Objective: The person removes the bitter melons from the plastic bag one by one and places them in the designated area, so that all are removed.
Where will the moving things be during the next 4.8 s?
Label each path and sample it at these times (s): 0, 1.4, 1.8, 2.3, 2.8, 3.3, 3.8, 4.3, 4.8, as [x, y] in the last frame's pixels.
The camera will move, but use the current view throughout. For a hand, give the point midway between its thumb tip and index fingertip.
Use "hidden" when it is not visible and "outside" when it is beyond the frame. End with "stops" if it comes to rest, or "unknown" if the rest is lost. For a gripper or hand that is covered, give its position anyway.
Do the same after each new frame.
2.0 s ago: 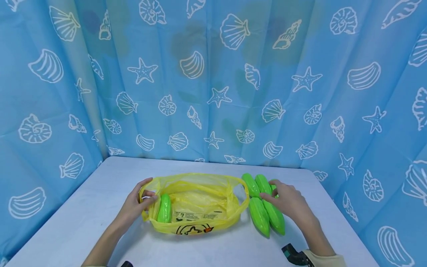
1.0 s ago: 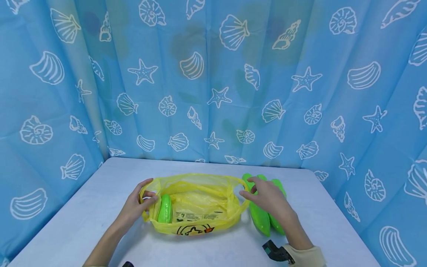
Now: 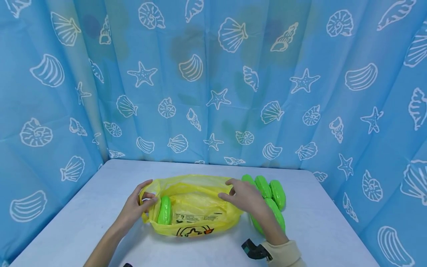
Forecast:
right hand: [225, 188] [205, 197] [202, 198] [196, 200] [190, 199] [181, 200] [176, 201] [172, 201] [171, 202]

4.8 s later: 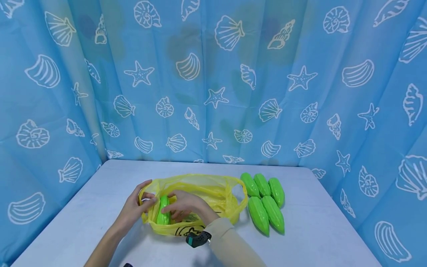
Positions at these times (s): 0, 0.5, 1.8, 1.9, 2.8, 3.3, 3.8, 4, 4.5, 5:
green bitter melon: [163, 211] [163, 211] [169, 209] [169, 208] [181, 198] [191, 197] [204, 190] [208, 189] [223, 187] [237, 186]
right hand: [170, 201] [170, 201] [175, 199] [175, 198] [187, 185] [197, 184] [210, 178] [214, 178] [228, 175] [243, 174]

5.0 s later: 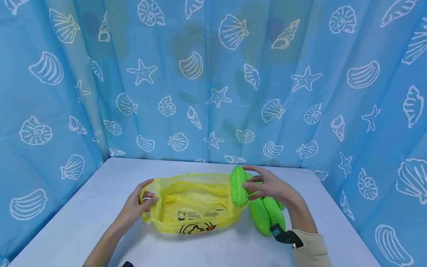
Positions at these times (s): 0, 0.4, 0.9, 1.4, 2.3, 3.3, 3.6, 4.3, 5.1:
green bitter melon: [239, 186] [248, 188] [260, 193] [271, 196] [289, 203] [295, 218] [294, 219] [291, 216] [291, 217]
right hand: [245, 174] [253, 176] [263, 181] [275, 184] [292, 190] [295, 204] [294, 205] [291, 202] [290, 203]

